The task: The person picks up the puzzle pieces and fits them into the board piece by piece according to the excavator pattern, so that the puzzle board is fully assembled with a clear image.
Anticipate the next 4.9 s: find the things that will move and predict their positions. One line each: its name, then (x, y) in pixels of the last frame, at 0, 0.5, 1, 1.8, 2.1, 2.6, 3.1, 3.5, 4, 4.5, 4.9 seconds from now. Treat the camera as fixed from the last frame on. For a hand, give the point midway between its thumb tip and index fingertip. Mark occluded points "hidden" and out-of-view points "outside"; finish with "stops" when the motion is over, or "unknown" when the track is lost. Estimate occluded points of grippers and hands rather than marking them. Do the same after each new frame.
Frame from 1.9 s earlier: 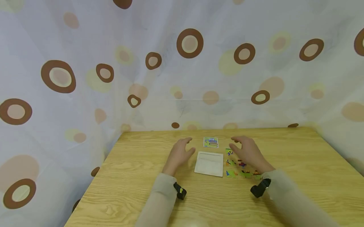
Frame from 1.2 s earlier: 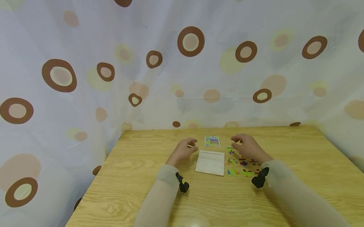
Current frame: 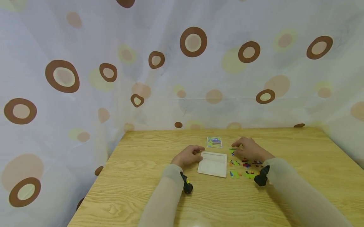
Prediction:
green puzzle piece with dark spot: (233, 152) (233, 152) (233, 152) (220, 152) (214, 154) (207, 156) stops
right hand: (234, 147) (236, 150) (235, 150) (223, 150) (217, 151) (211, 154) (210, 155) (210, 155) (214, 151) (224, 149) (233, 147)

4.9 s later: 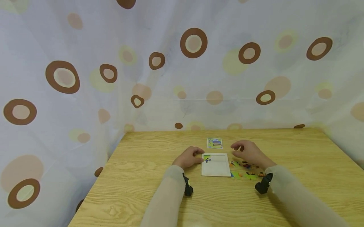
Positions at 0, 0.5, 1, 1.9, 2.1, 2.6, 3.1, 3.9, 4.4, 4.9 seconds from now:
blue and green puzzle piece: (246, 154) (246, 154) (246, 154) (245, 153) (245, 153) (243, 152) (236, 150) (225, 151) (218, 154) (214, 157)
right hand: (234, 148) (242, 149) (247, 151) (246, 152) (246, 151) (244, 149) (239, 148) (226, 149) (220, 152) (217, 155)

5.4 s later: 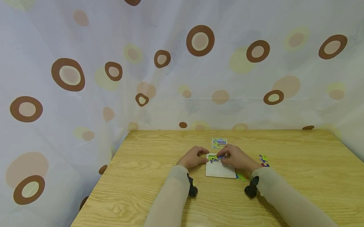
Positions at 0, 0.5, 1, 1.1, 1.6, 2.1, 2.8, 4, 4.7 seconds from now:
right hand: (221, 157) (221, 157) (221, 157) (221, 157) (222, 155) (227, 152) (237, 149) (256, 152) (265, 157)

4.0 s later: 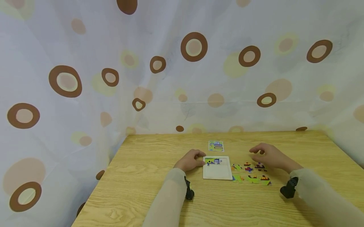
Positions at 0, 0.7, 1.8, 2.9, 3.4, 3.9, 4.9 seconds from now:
lime and purple corner puzzle piece: (259, 159) (259, 159) (260, 160) (259, 160) (259, 160) (256, 158) (236, 158)
right hand: (251, 153) (260, 158) (260, 158) (260, 158) (260, 158) (257, 156) (237, 156)

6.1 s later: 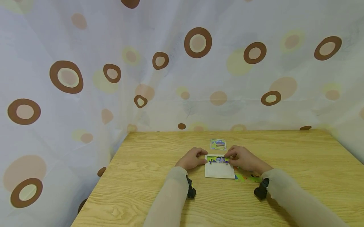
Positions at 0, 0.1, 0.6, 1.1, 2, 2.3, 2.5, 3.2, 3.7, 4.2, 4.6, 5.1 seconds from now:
right hand: (228, 157) (228, 157) (227, 158) (227, 158) (227, 157) (230, 156) (233, 155) (239, 160) (241, 163) (240, 164) (239, 161) (234, 161)

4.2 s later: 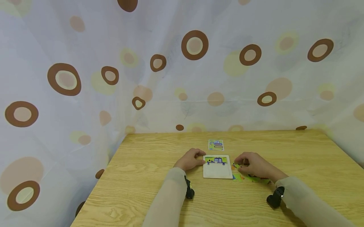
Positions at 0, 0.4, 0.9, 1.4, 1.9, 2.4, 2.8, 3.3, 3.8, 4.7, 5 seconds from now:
orange and green puzzle piece: (237, 166) (236, 164) (231, 163) (223, 162) (215, 164) (211, 165) stops
right hand: (238, 164) (237, 161) (231, 161) (225, 161) (217, 162) (212, 163) stops

